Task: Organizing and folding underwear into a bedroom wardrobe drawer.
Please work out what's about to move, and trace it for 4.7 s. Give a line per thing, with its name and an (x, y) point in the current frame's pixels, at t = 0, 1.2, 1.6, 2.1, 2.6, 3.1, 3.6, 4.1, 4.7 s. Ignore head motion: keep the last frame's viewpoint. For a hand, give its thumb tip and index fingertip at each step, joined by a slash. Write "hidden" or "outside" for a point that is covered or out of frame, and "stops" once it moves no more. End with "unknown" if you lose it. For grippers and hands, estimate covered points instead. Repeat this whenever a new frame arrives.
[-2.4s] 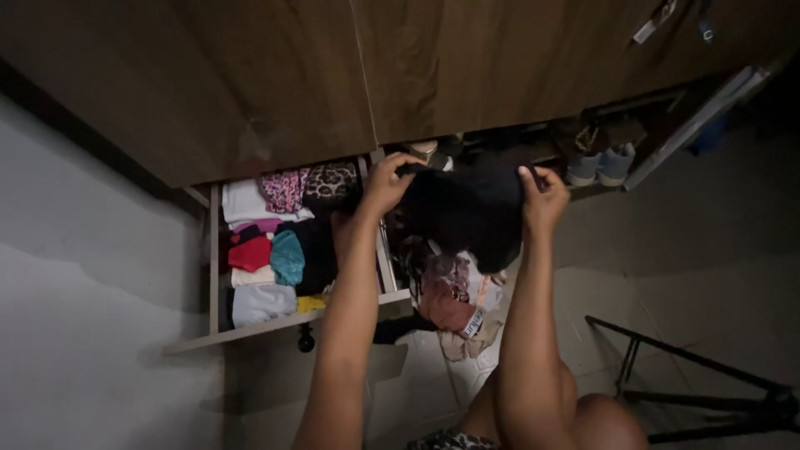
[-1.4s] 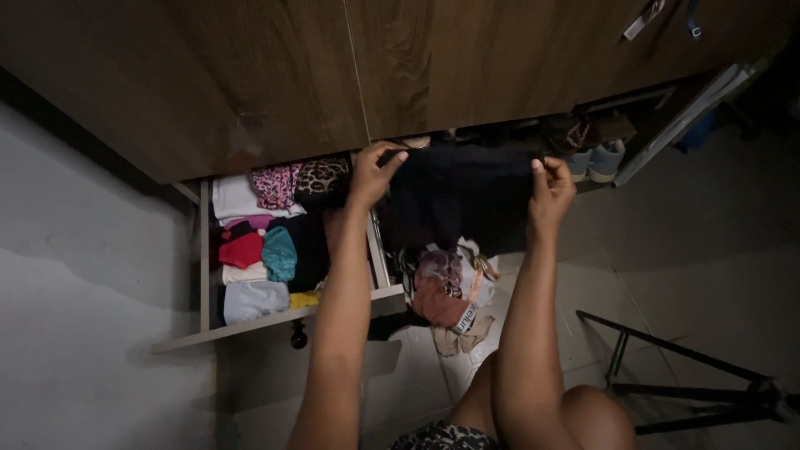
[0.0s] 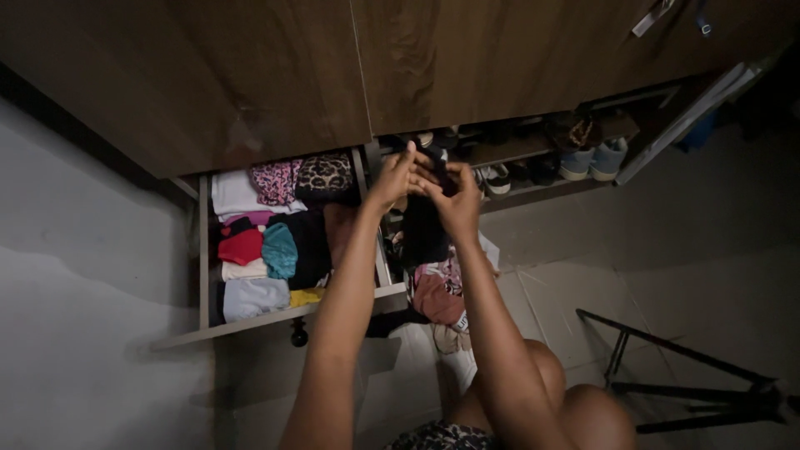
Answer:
dark navy underwear: (425, 215) (439, 194) (445, 204) (434, 177) (447, 219) (456, 189) (435, 206) (428, 197) (445, 183)
left hand: (411, 144)/(430, 164) (425, 155)/(422, 154) (421, 148)/(403, 134) (429, 155)/(427, 142) (431, 158)/(435, 166) (432, 160)/(415, 172) (435, 156)/(431, 156) (422, 150)/(431, 151) (452, 195)/(445, 151)
right hand: (425, 181)/(443, 167) (475, 160)/(479, 159) (471, 160)/(472, 162) (460, 160)/(455, 149) (475, 174)/(476, 165) (484, 163)/(494, 166) (448, 162)/(461, 164) (437, 168)/(443, 159) (463, 157)/(476, 157)

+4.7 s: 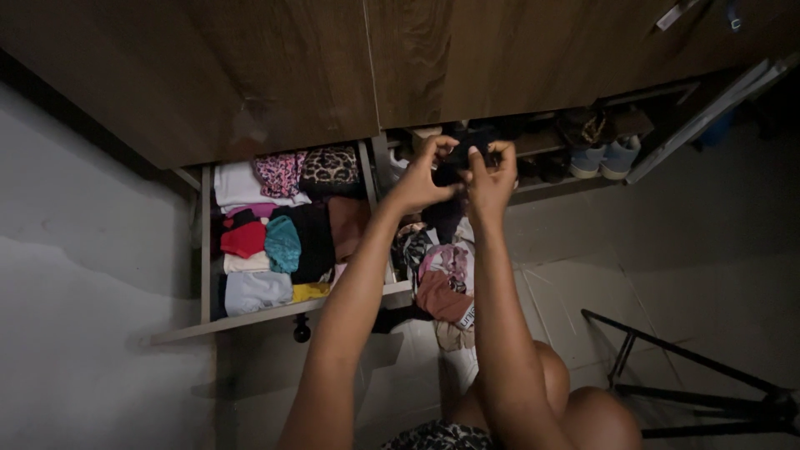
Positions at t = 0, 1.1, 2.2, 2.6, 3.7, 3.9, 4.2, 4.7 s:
dark navy underwear: (452, 175) (445, 190) (440, 176) (440, 180) (423, 186) (427, 182) (446, 182) (446, 186)
left hand: (460, 187)/(454, 142) (426, 145)/(436, 150) (440, 159)/(439, 149) (430, 145)/(438, 142) (418, 137)/(425, 141) (422, 145)/(419, 129) (441, 178)/(440, 131) (433, 186)/(430, 106)
right hand: (472, 149)/(486, 149) (466, 160)/(463, 149) (447, 179)/(463, 155) (482, 160)/(466, 140) (449, 187)/(426, 146) (451, 170)/(441, 142) (469, 160)/(464, 136) (472, 160)/(469, 142)

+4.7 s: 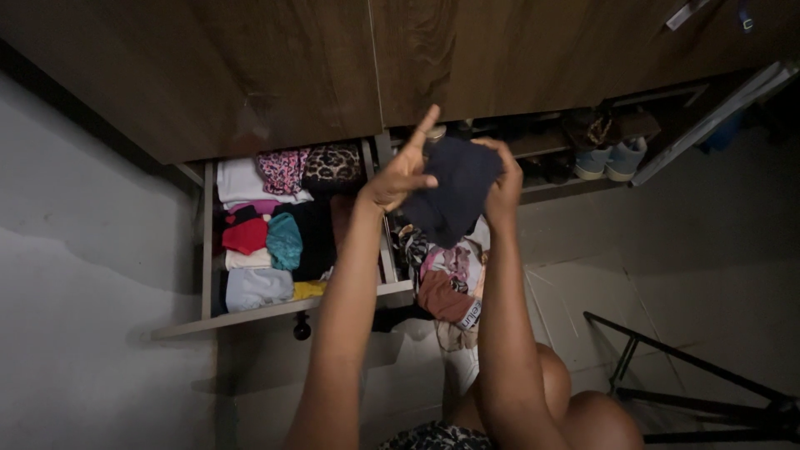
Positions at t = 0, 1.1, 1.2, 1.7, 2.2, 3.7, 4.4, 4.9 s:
dark navy underwear: (452, 188) (451, 166) (451, 169) (452, 173) (456, 161) (437, 169) stops
left hand: (439, 188)/(437, 107) (444, 170)/(412, 92) (445, 169)/(416, 93) (449, 172)/(437, 108) (450, 183)/(450, 170) (428, 150)/(434, 135) (429, 143)/(441, 136) (425, 134)/(425, 139)
right hand: (478, 162)/(476, 144) (459, 185)/(454, 164) (453, 185)/(453, 166) (456, 172)/(461, 154) (454, 178)/(463, 150) (472, 189)/(443, 156) (457, 158)/(455, 150) (458, 153)/(451, 151)

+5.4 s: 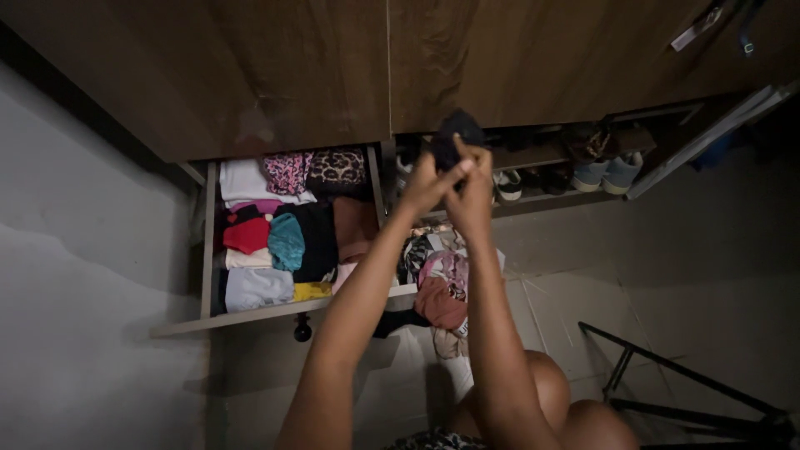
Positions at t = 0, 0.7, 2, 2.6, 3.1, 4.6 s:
dark navy underwear: (456, 140) (456, 164) (436, 162) (354, 218) (364, 207) (367, 220)
left hand: (466, 165)/(459, 151) (445, 149)/(442, 132) (435, 153)/(416, 129) (344, 215)/(333, 197) (351, 201)/(336, 176) (361, 220)/(367, 205)
right hand: (449, 176)/(456, 137) (471, 162)/(473, 148) (439, 180)/(488, 155) (385, 236)/(394, 213) (393, 235)/(399, 214) (372, 220)/(375, 209)

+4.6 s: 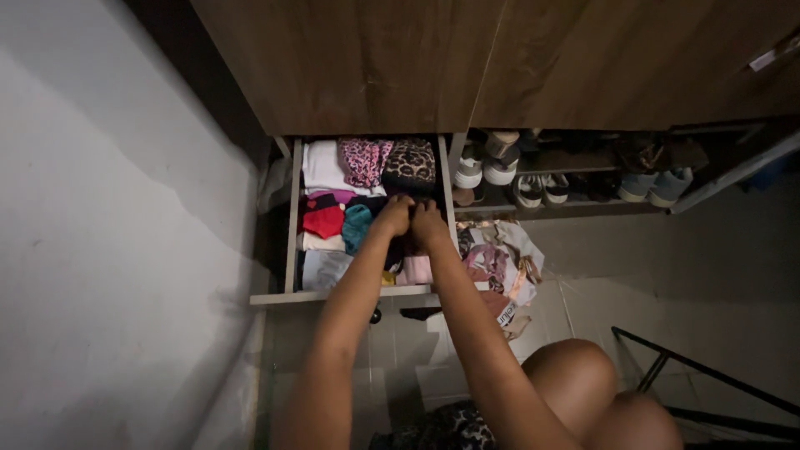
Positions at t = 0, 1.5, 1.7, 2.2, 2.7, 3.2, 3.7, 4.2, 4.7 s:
rust-pink underwear with white lettered waistband: (495, 306) (495, 306) (495, 306) (495, 306) (495, 306) (495, 306) (495, 306) (491, 316) (541, 223)
left hand: (405, 214)/(412, 200) (412, 214)/(408, 198) (499, 233)/(493, 205) (509, 278)/(509, 264) (514, 298)/(515, 287) (504, 298)/(491, 288) (511, 258)/(510, 244) (480, 291)/(477, 282) (529, 210)/(526, 215)
right hand: (417, 215)/(420, 205) (474, 199)/(470, 196) (514, 202)/(511, 200) (544, 254)/(534, 256) (564, 250)/(566, 247) (549, 262)/(549, 253) (535, 266)/(537, 257) (529, 268)/(534, 256) (521, 255)/(529, 227)

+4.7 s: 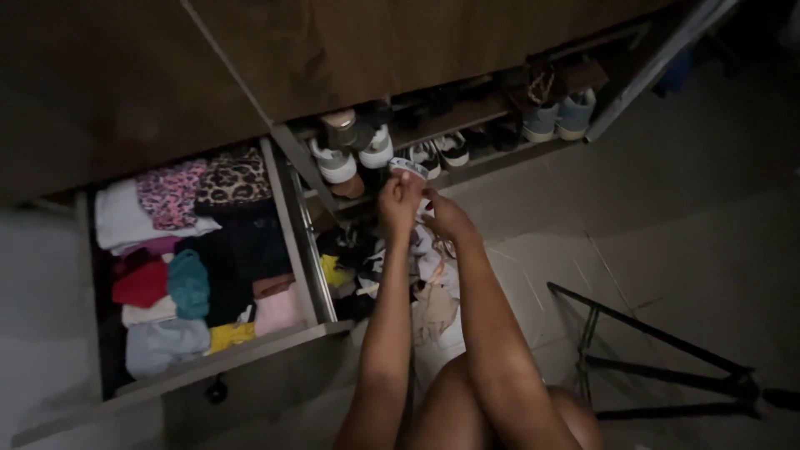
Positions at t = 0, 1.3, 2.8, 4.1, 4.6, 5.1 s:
rust-pink underwear with white lettered waistband: (405, 194) (376, 196) (369, 170) (397, 206) (387, 217) (382, 229)
left hand: (409, 176)/(411, 181) (361, 150)/(359, 147) (273, 126)/(263, 121) (311, 137)/(311, 139) (386, 165)/(380, 161) (404, 183)/(394, 175)
right hand: (421, 222)/(423, 190) (413, 176)/(399, 165) (483, 158)/(471, 167) (508, 161)/(498, 161) (438, 171)/(432, 169) (406, 179)/(408, 170)

